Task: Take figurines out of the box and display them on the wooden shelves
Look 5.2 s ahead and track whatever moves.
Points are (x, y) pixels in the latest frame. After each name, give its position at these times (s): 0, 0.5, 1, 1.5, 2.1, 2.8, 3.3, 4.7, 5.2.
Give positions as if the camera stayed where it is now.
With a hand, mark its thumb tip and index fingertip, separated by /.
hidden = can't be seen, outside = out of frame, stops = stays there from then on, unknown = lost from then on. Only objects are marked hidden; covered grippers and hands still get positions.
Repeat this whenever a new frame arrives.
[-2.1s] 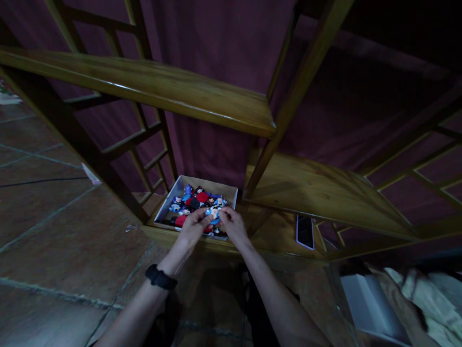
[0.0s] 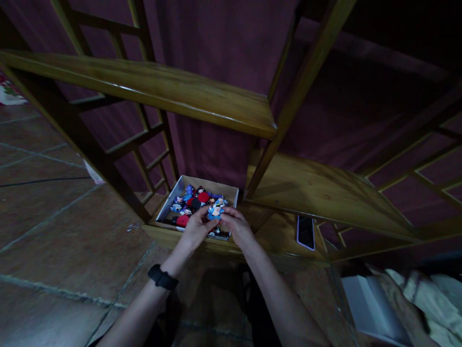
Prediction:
cartoon figurine on a blue stand: (215, 212) (220, 213) (224, 216) (224, 217) (218, 215) (215, 213) (214, 213) (276, 185) (271, 181)
left hand: (221, 220)/(219, 208) (217, 223)/(218, 206) (216, 226)/(221, 210) (213, 228)/(222, 214) (216, 223)/(217, 212) (219, 221)/(214, 213) (219, 220)/(214, 214) (214, 231)/(214, 216) (215, 231)/(215, 216)
right hand: (221, 216)/(220, 211) (222, 219)/(223, 211) (223, 222)/(222, 212) (222, 224)/(220, 213) (220, 220)/(220, 212) (221, 216)/(220, 211) (219, 214)/(219, 213) (279, 191)/(279, 186) (265, 193)/(278, 171)

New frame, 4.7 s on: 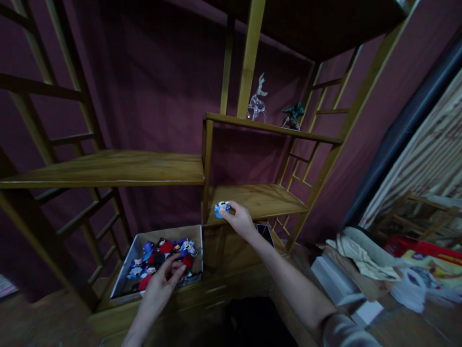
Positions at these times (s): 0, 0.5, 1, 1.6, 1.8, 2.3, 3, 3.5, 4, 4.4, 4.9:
small blue and white figurine: (188, 247) (188, 247) (188, 247) (188, 247) (188, 247) (183, 249) (179, 247) (140, 270) (104, 281) (98, 286) (107, 277)
round blue figurine base: (147, 256) (147, 256) (147, 256) (147, 256) (147, 256) (147, 256) (147, 256) (147, 256) (147, 256) (145, 257) (155, 250)
left hand: (185, 266)/(183, 256) (186, 267)/(184, 256) (180, 267)/(178, 260) (156, 265)/(155, 262) (132, 268)/(132, 263) (110, 284)/(102, 278) (145, 267)/(142, 262) (139, 269)/(136, 262) (105, 284)/(101, 280) (100, 286)/(95, 282) (109, 275)/(108, 272)
right hand: (222, 212)/(222, 209) (215, 217)/(221, 200) (217, 217)/(220, 201) (221, 218)/(225, 201) (207, 248)/(202, 237) (185, 253)/(180, 246) (179, 248)/(179, 243) (170, 248)/(166, 246) (172, 248)/(166, 246) (147, 262)/(144, 259) (156, 249)/(155, 251)

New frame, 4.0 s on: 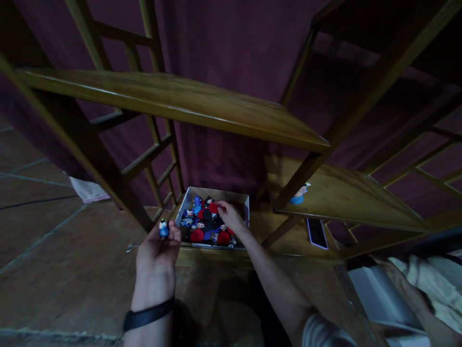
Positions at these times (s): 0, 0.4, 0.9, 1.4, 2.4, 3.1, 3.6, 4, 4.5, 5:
small blue and white figurine: (164, 228) (159, 231) (166, 225) (210, 220) (230, 211) (228, 213) (229, 213) (229, 212) (228, 213) (227, 216)
round blue figurine base: (197, 208) (194, 209) (205, 208) (216, 226) (218, 220) (220, 220) (224, 222) stops
left hand: (164, 229)/(161, 225) (160, 229)/(157, 226) (168, 222)/(167, 220) (216, 221)/(211, 219) (223, 223)/(215, 212) (222, 224)/(218, 217) (221, 222)/(218, 220) stops
right hand: (221, 210)/(214, 205) (196, 214)/(193, 210) (207, 207)/(204, 208) (218, 225)/(217, 219) (231, 214)/(231, 209) (230, 215)/(228, 212) (231, 214)/(230, 212) (231, 214)/(230, 212) (230, 216)/(229, 212) (229, 220)/(227, 215)

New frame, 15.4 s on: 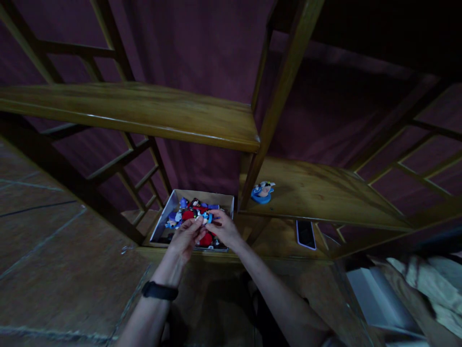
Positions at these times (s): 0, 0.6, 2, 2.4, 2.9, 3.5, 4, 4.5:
small blue and white figurine: (204, 219) (205, 217) (207, 217) (207, 218) (212, 217) (214, 215) (213, 216) (208, 215)
left hand: (204, 221)/(200, 221) (208, 224)/(203, 218) (209, 225)/(204, 217) (209, 226)/(205, 218) (213, 228)/(206, 215) (207, 225)/(204, 216) (207, 225)/(205, 217) (204, 223)/(201, 217)
right hand: (206, 226)/(208, 214) (206, 225)/(209, 217) (211, 218)/(211, 220) (211, 220)/(212, 221) (210, 223)/(211, 215) (211, 223)/(212, 216) (211, 223)/(211, 216) (214, 216)/(212, 213)

